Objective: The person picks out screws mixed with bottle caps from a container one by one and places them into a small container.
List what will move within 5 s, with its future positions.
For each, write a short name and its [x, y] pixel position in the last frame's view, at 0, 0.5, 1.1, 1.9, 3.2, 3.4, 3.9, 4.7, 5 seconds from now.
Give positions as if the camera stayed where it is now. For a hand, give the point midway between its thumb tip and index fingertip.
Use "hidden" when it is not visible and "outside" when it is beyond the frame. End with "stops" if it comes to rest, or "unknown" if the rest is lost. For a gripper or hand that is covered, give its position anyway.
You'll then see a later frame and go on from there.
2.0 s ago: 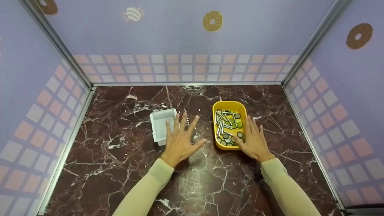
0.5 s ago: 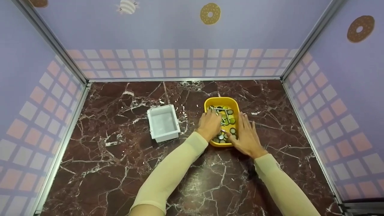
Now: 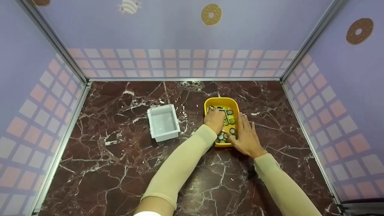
silver metal screw: hidden hidden hidden hidden [213, 112] [207, 111] [190, 109] [167, 110] [165, 113]

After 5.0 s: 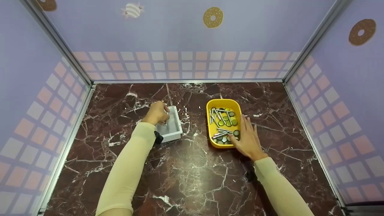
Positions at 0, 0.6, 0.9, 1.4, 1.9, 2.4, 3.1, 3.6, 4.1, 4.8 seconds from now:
silver metal screw: [167, 114] [171, 118] [172, 120] [175, 123] stops
left hand: [165, 113] [164, 117] [162, 118] [165, 112] [176, 104] [190, 103] [212, 109] [220, 120] [223, 126] [224, 127]

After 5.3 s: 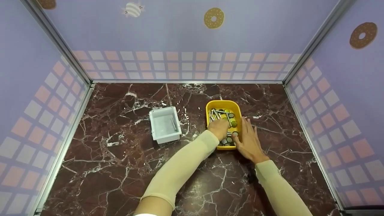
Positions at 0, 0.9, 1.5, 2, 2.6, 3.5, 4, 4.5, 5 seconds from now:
silver metal screw: hidden hidden hidden hidden [224, 124] [210, 118] [197, 114] [185, 114] [175, 113]
left hand: [222, 129] [222, 130] [221, 130] [220, 126] [220, 122] [206, 115] [194, 113] [182, 113] [172, 112]

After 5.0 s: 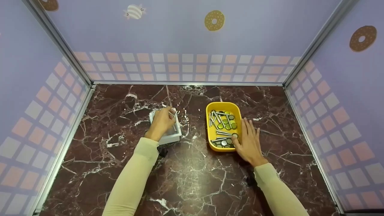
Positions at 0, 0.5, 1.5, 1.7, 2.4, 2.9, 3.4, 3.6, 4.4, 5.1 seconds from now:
silver metal screw: [175, 115] [167, 117] [166, 119] hidden hidden hidden [171, 127] stops
left hand: [171, 114] [164, 115] [164, 117] [165, 118] [166, 121] [167, 120] [166, 117] [167, 115] [191, 109] [209, 116]

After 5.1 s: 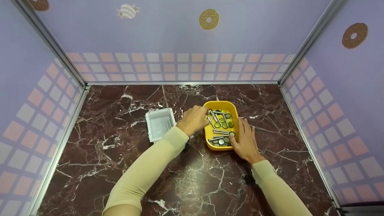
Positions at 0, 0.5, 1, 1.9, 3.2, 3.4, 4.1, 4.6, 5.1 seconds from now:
silver metal screw: hidden hidden hidden hidden hidden [221, 124] [209, 119] [186, 116] [172, 115]
left hand: [206, 115] [216, 127] [222, 135] [218, 127] [216, 125] [215, 125] [205, 118] [185, 114] [171, 114]

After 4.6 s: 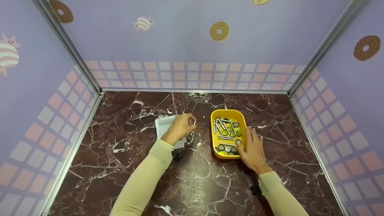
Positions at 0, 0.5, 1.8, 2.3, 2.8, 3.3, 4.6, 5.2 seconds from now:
silver metal screw: [194, 123] [181, 122] hidden hidden hidden [175, 133] stops
left hand: [193, 121] [180, 121] [168, 126] [169, 126] [170, 125] [172, 122] [215, 124] [233, 130]

